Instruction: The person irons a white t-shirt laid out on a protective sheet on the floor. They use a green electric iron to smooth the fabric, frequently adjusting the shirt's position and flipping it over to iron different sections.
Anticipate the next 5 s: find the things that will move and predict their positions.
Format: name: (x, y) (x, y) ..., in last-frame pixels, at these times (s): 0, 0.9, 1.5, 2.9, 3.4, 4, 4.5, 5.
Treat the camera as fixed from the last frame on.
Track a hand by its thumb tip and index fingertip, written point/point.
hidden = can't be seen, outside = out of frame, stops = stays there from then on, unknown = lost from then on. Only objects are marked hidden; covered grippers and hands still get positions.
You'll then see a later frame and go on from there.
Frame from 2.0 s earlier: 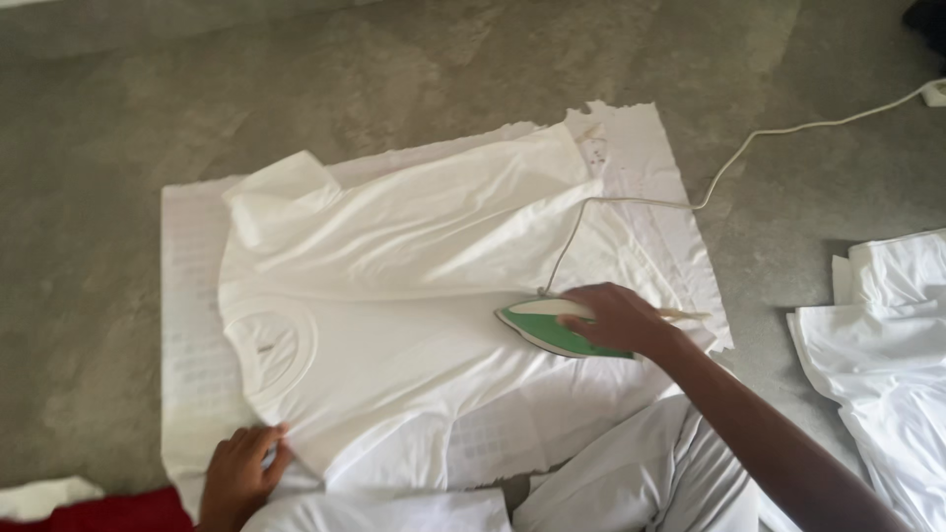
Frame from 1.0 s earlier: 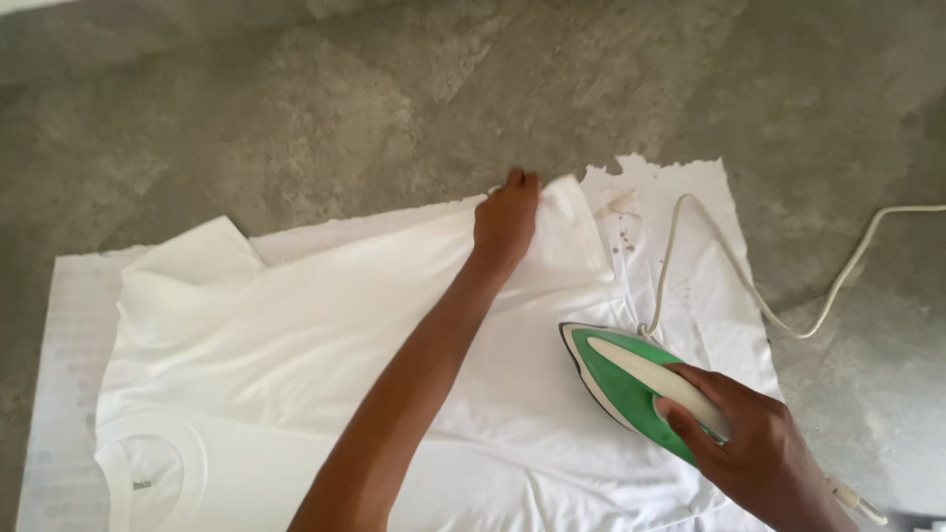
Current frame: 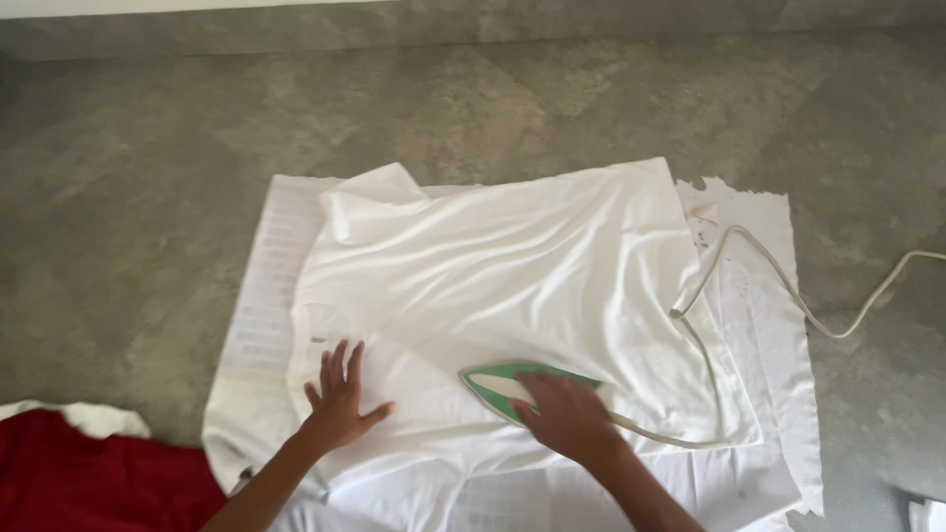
green and white electric iron: (529, 395) (672, 369) (697, 364) (587, 419) (488, 410) (442, 418) (514, 404) (658, 350)
left hand: (395, 407)/(360, 346) (397, 432)/(362, 348) (394, 426)/(357, 347) (393, 428)/(357, 346) (396, 431)/(360, 345) (374, 371)/(366, 335) (362, 373)/(366, 336) (362, 371)/(363, 336)
right hand: (517, 402)/(519, 377) (675, 354)/(682, 331) (684, 344)/(697, 330) (563, 435)/(597, 415) (454, 406)/(502, 392) (402, 407)/(459, 395) (482, 390)/(533, 384) (641, 308)/(681, 327)

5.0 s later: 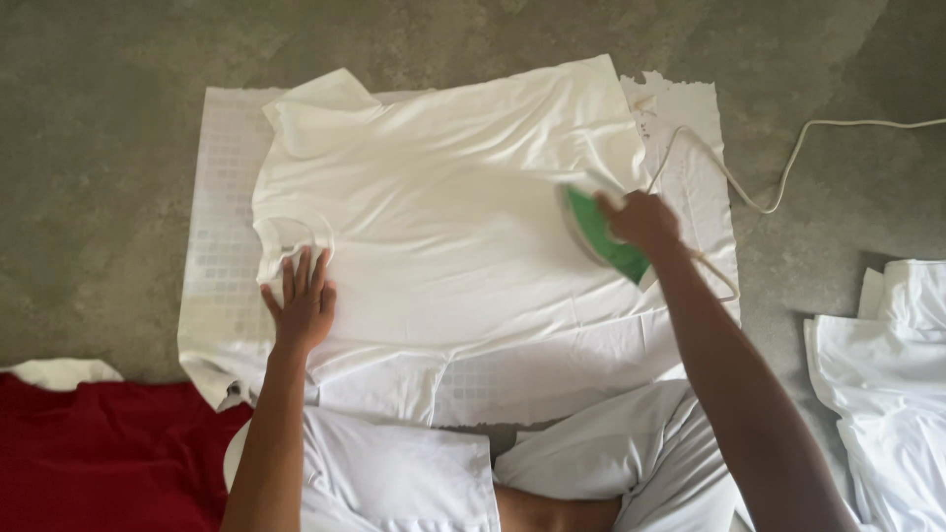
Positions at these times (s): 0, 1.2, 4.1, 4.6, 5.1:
green and white electric iron: (606, 235) (661, 216) (836, 276) stops
white t-shirt: (451, 229) (451, 229) (460, 225) (462, 193) (458, 187)
left hand: (331, 286)/(327, 253) (328, 292)/(322, 256) (385, 307)/(348, 282) (289, 276)/(307, 265) (290, 244)/(320, 225)
right hand: (590, 195)/(625, 214) (681, 166)/(698, 204) (551, 350)/(554, 297) (627, 247)/(621, 236) (632, 254)/(624, 227)

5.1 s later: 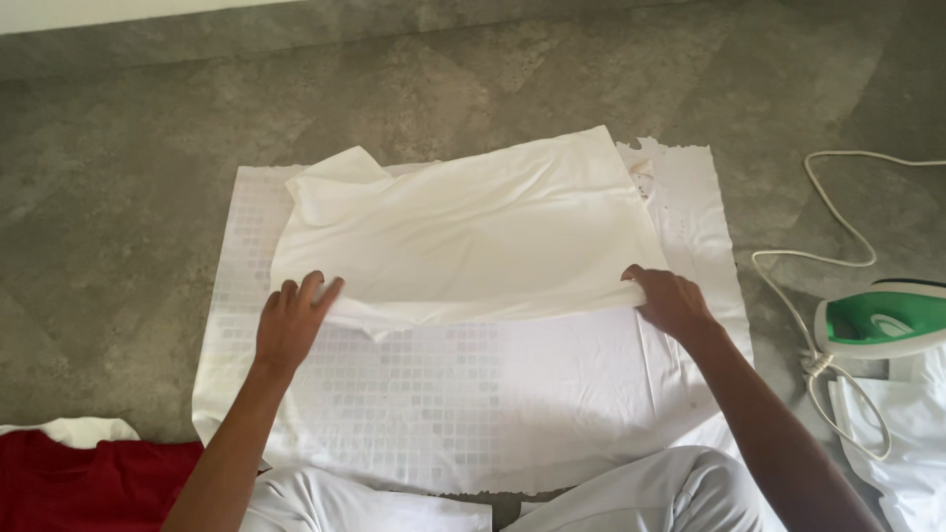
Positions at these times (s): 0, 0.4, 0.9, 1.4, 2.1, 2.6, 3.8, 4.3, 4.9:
white t-shirt: (466, 244) (478, 244) (495, 472) (484, 262) (470, 293) (500, 333) (500, 333) (504, 329) (506, 324)
left hand: (307, 300)/(334, 282) (300, 343)/(317, 282) (336, 383)/(345, 351) (385, 344)/(337, 299) (261, 369)/(262, 373) (348, 381)/(343, 364) (241, 339)/(228, 313) (385, 295)/(384, 280) (380, 187)/(368, 169)
right hand: (637, 305)/(627, 279) (708, 309)/(653, 259) (652, 374)/(621, 346) (597, 310)/(612, 281) (652, 346)/(653, 357) (634, 395)/(666, 362) (541, 383)/(548, 349) (544, 379)/(551, 346) (546, 377)/(555, 348)

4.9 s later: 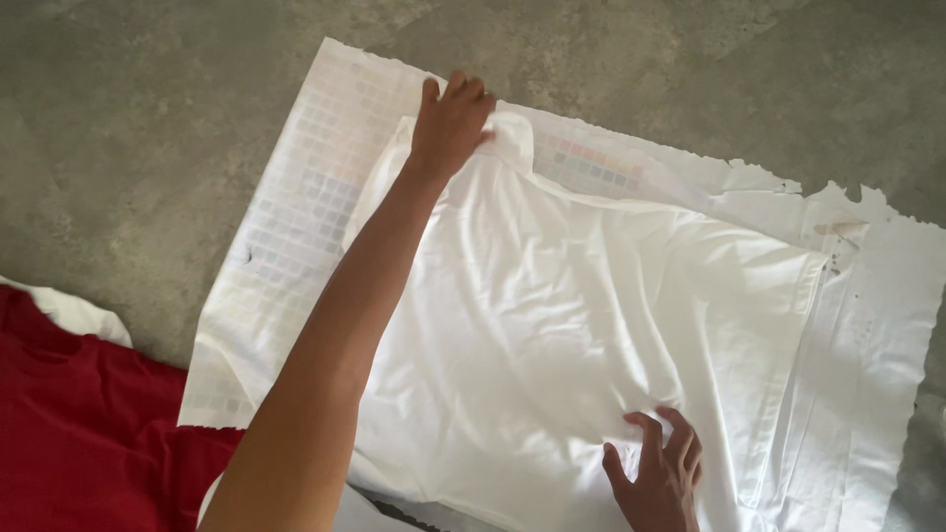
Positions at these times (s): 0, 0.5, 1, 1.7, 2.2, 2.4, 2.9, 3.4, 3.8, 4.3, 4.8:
white t-shirt: (569, 347) (549, 339) (545, 313) (542, 327) (529, 371) (531, 368) (522, 379) (530, 361) (525, 368) stops
left hand: (487, 134)/(482, 107) (405, 234)/(365, 181) (368, 330)/(338, 323) (334, 330)/(324, 328) (287, 414)/(239, 424) (281, 387)/(258, 370) (284, 281)/(277, 283) (334, 268)/(325, 235) (461, 288)/(435, 203) (487, 387)/(488, 332) unknown
right hand: (606, 450)/(629, 420) (717, 456)/(765, 444) (725, 411)/(754, 413) (787, 429)/(777, 429) (763, 505)/(763, 528) (769, 485)/(786, 481) (743, 406)/(789, 395) (761, 385)/(797, 356) (728, 360)/(776, 331) (756, 465)/(767, 427) outside

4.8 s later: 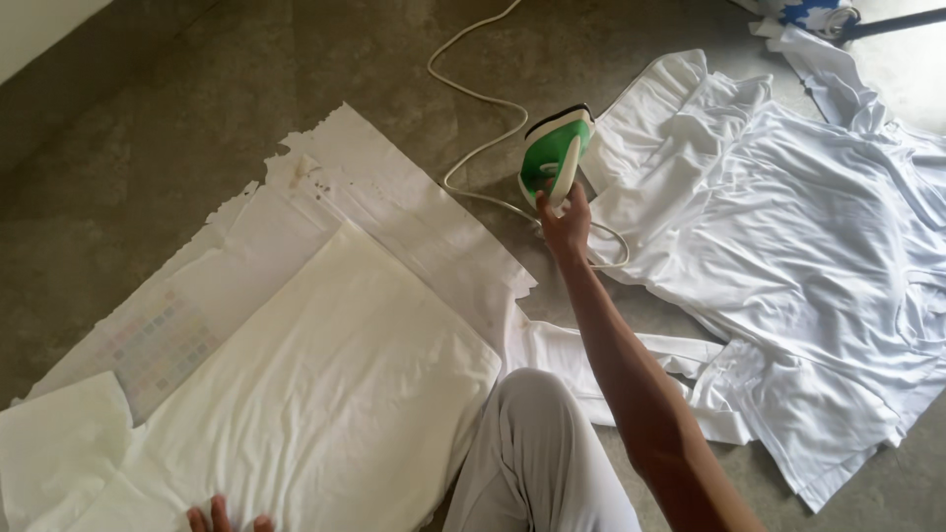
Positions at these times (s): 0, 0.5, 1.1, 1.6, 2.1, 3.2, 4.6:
green and white electric iron: (556, 155) (458, 183) (263, 474) (285, 432) (299, 408) (364, 303) (376, 244)
right hand: (540, 193)/(553, 185) (454, 179)/(488, 197) (202, 525)/(258, 459) (228, 477)/(281, 421) (259, 428)/(304, 397) (331, 322)/(370, 299) (328, 223)/(379, 237)

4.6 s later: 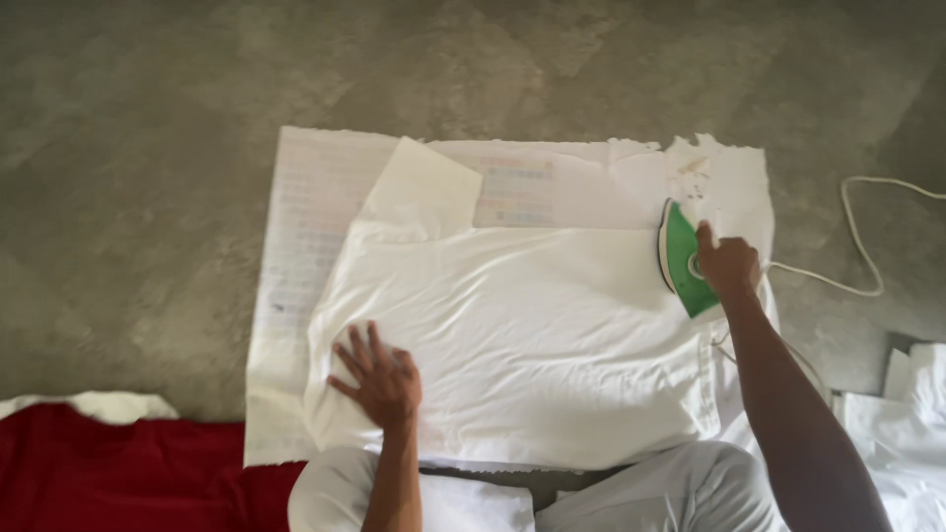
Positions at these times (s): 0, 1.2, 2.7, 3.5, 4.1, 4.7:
green and white electric iron: (689, 260) (386, 296) (562, 294) (392, 218) (397, 208) (439, 169)
left hand: (392, 352)/(369, 325) (366, 418)/(335, 344) (400, 328)/(366, 298) stops
right hand: (701, 223)/(708, 261) (345, 285)/(397, 277) (534, 285)/(569, 275) (367, 218)/(405, 207) (369, 208)/(406, 199) (413, 140)/(451, 142)

